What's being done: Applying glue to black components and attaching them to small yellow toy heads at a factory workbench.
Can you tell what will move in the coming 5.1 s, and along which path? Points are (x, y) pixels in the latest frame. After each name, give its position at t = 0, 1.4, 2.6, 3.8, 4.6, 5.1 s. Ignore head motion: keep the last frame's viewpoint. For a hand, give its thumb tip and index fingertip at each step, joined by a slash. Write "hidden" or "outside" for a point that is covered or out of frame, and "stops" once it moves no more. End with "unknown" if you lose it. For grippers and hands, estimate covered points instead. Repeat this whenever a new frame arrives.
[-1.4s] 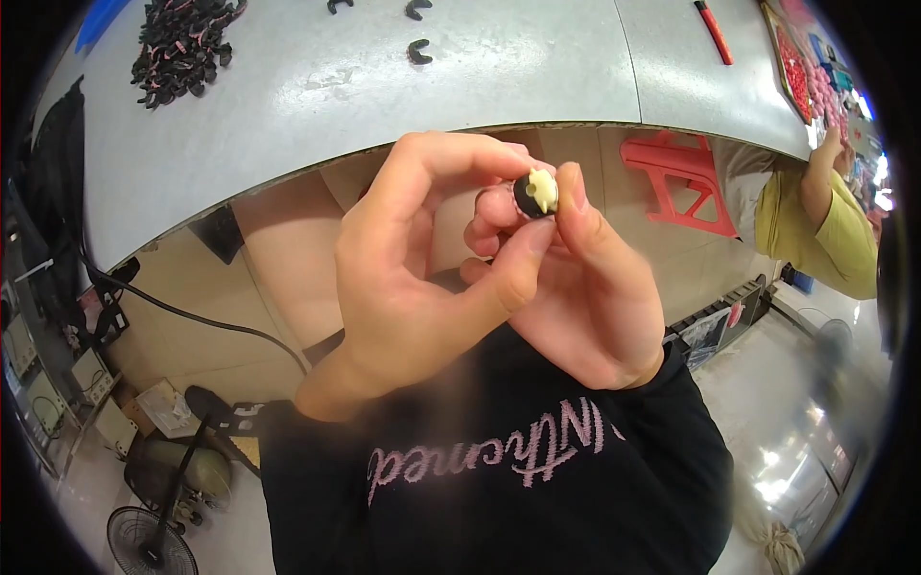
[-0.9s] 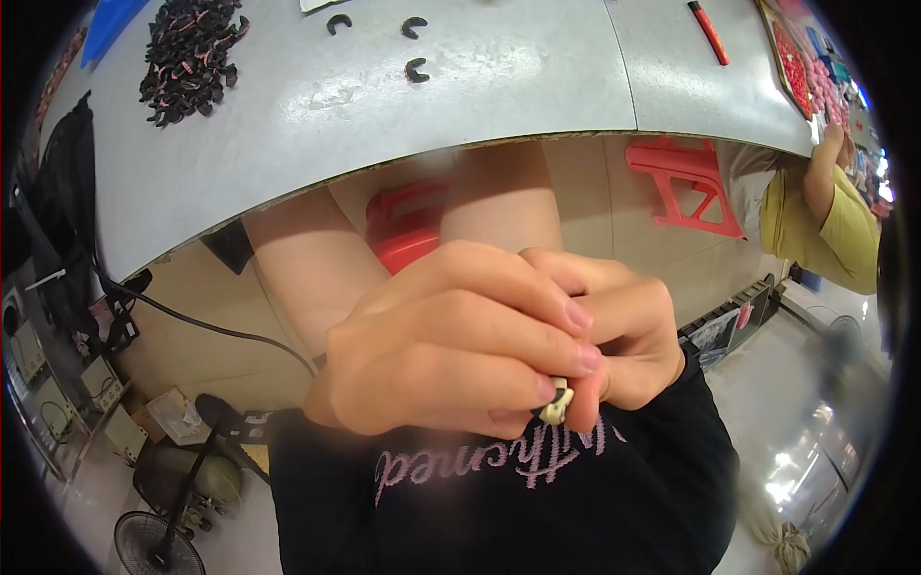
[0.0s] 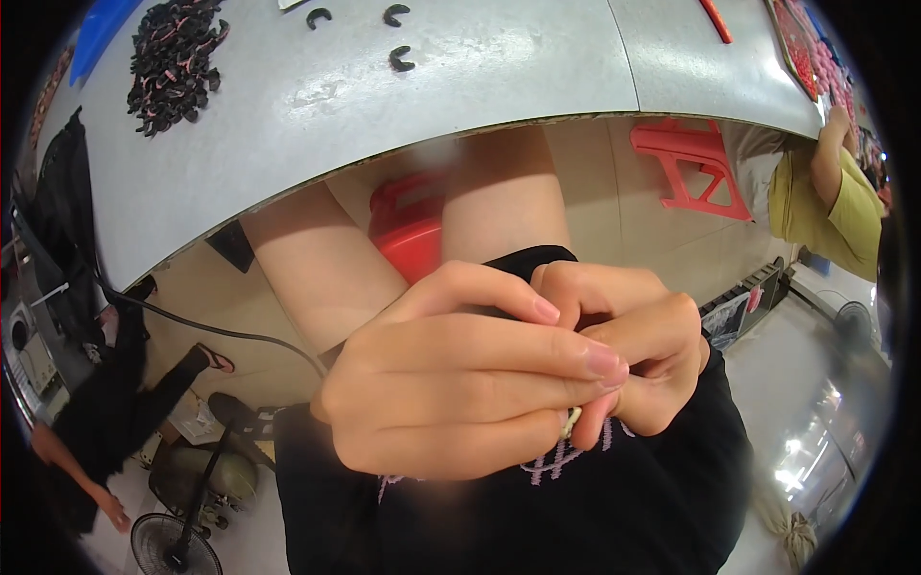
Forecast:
yellow toy head with black hair: (571, 421) (538, 219) (558, 400) hidden (561, 346) (574, 194)
left hand: (558, 418)/(549, 418) (525, 245)/(518, 190) (544, 411)/(538, 388) (568, 448)/(516, 477) (560, 402)/(556, 305) (567, 238)/(564, 182)
right hand: (560, 449)/(551, 396) (586, 202)/(499, 237) (547, 431)/(520, 376) (550, 490)/(579, 416) (569, 372)/(530, 303) (609, 184)/(558, 173)

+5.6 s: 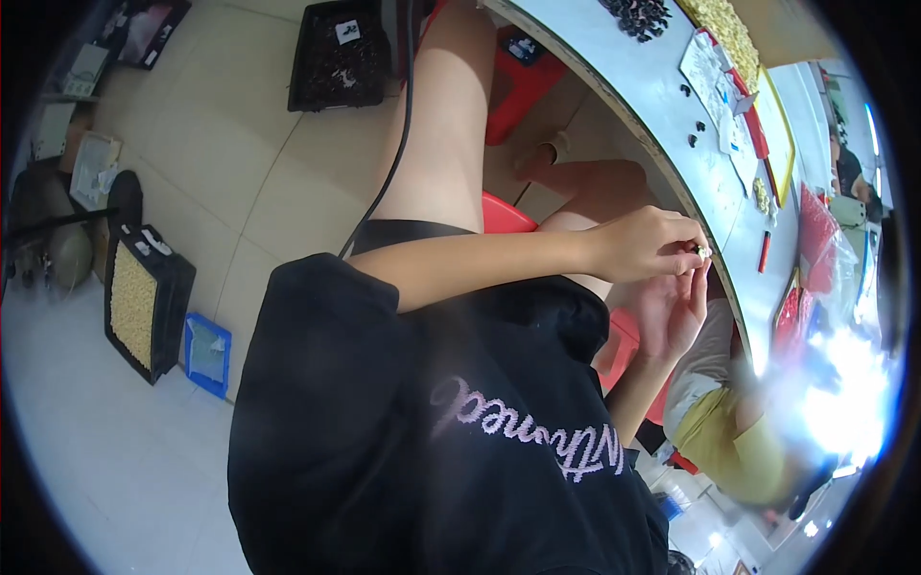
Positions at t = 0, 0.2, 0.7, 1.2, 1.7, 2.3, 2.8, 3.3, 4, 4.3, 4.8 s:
yellow toy head with black hair: (702, 253) (703, 269) (703, 310) (698, 316) (709, 282) (706, 240) (705, 224) (710, 226) (707, 226) (702, 222) (699, 223)
left hand: (696, 268)/(704, 254) (697, 285)/(712, 268) (692, 317)/(714, 308) (684, 327)/(711, 309) (693, 305)/(706, 278) (691, 268)/(700, 240) (691, 247)/(707, 224) (700, 239)/(704, 232) (700, 254)/(701, 222) (694, 266)/(694, 222) (685, 270)/(692, 221)
right hand: (709, 269)/(700, 242) (709, 289)/(710, 258) (705, 325)/(695, 280) (685, 334)/(686, 298) (687, 298)/(695, 282) (688, 262)/(688, 235) (682, 252)/(688, 218) (682, 252)/(695, 219) (686, 250)/(680, 227) (691, 239)/(673, 221) (686, 244)/(714, 219)

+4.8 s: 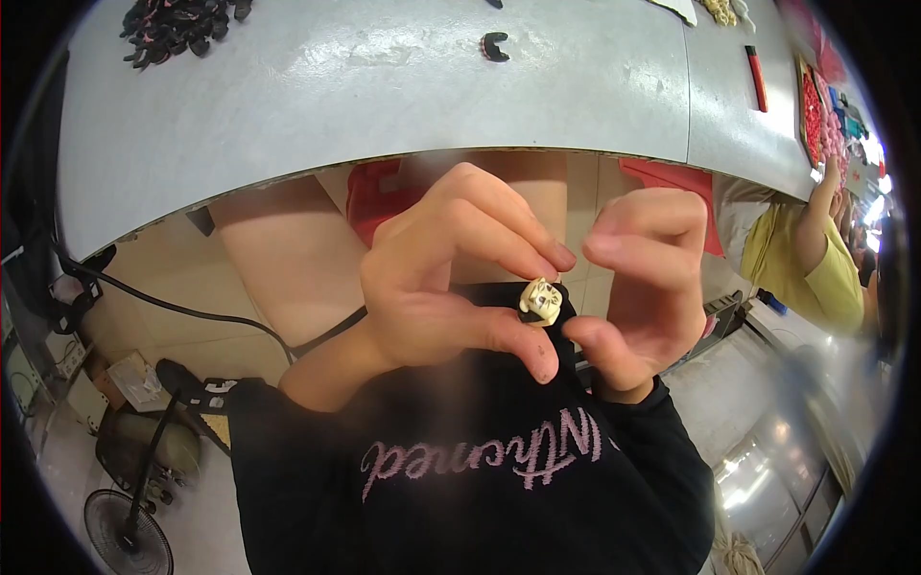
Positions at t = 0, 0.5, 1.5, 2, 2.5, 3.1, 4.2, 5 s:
yellow toy head with black hair: (540, 303) (611, 79) (607, 57) (607, 57) (607, 57) (607, 57) (607, 57) hidden
black curved hair piece: (494, 47) (494, 47) (501, 52) (545, 102) (595, 265) (599, 328) hidden hidden
small yellow toy head: hidden hidden outside (711, 66) (591, 261) (609, 324) (583, 412) (584, 407)
left hand: (548, 376)/(543, 269) (473, 119)/(464, 68) (481, 76)/(474, 4) (523, 133)/(490, 34) (565, 292)/(552, 237) (556, 335)/(556, 341) (561, 470)/(521, 471) (546, 483)/(537, 460)
right hand: (553, 304)/(593, 241) (621, 103)/(620, 62) (697, 1)/outside (710, 81)/(719, 58) (594, 280)/(616, 228) (595, 356)/(565, 302) (565, 453)/(549, 422) (575, 446)/(551, 410)

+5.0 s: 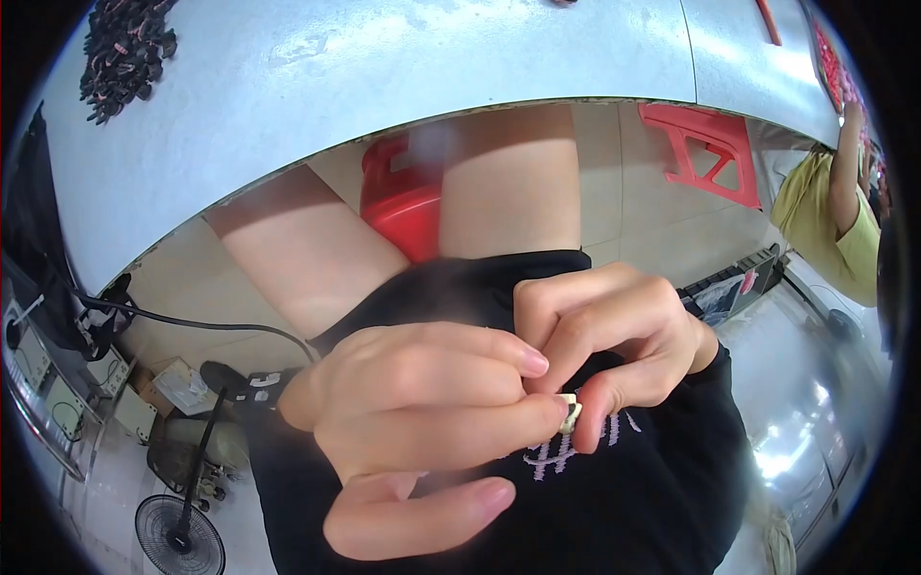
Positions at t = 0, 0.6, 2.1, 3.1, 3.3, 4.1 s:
black curved hair piece: hidden hidden (516, 325) (519, 475) (520, 473) (504, 341)
small yellow toy head: (570, 413) (564, 424) (535, 317) (532, 478) (534, 477) (522, 341)
left hand: (513, 501)/(490, 483) (538, 480)/(477, 488) (544, 371)/(420, 251) (539, 435)/(449, 452) (542, 439)/(445, 467) (529, 340)/(439, 290)
right hand: (568, 450)/(538, 411) (572, 470)/(544, 413) (567, 309)/(481, 324) (552, 485)/(520, 481) (545, 477)/(524, 467) (551, 325)/(478, 336)

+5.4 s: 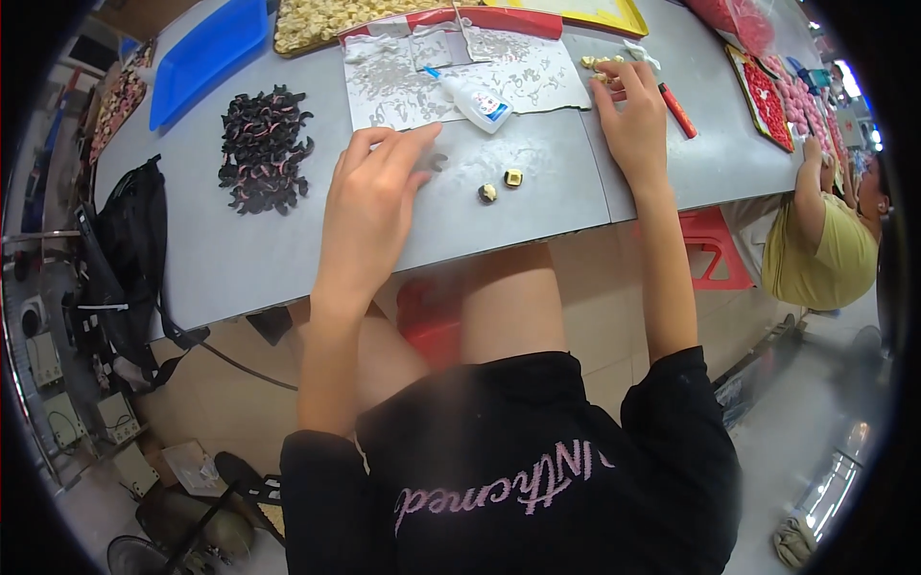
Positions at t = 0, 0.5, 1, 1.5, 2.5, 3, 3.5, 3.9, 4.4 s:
black curved hair piece: (437, 161) (431, 148) (439, 197) (497, 304) (519, 352) (522, 412) hidden hidden hidden
small yellow toy head: hidden hidden (615, 92) (528, 296) (525, 348) (528, 403) (527, 420) (524, 426) (520, 433)
left hand: (417, 180)/(432, 133) (430, 168)/(443, 126) (444, 210)/(420, 158) (505, 313)/(481, 280) (519, 364)/(481, 328) (509, 415)/(476, 398) (507, 447)/(478, 434) (495, 457)/(488, 436) (474, 476)/(471, 454)
right hand: (600, 85)/(604, 70) (600, 78)/(601, 70) (621, 95)/(621, 86) (532, 304)/(526, 270) (536, 352)/(505, 349) (532, 424)/(509, 401) (533, 455)/(518, 432) (535, 475)/(514, 445) (530, 472)/(513, 447)

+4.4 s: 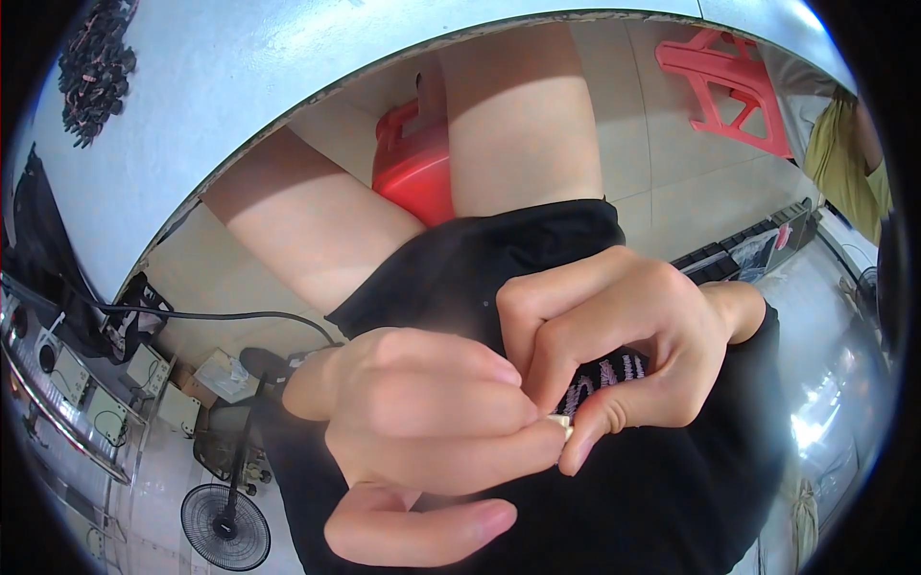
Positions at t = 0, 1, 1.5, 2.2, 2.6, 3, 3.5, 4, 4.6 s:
black curved hair piece: hidden (523, 325) (510, 265) outside outside stops
black curved hair piece: outside outside outside outside outside outside outside (446, 233) (492, 264)
small yellow toy head: (563, 424) (542, 324) (519, 251) outside outside stops
small yellow toy head: hidden hidden hidden hidden hidden hidden hidden (563, 177) (535, 249)
left hand: (482, 520)/(472, 507) (558, 391)/(444, 191) (520, 282)/(428, 184) (215, 23)/outside unknown
right hand: (572, 472)/(548, 426) (546, 332)/(501, 346) (556, 225)/(488, 272) outside unknown

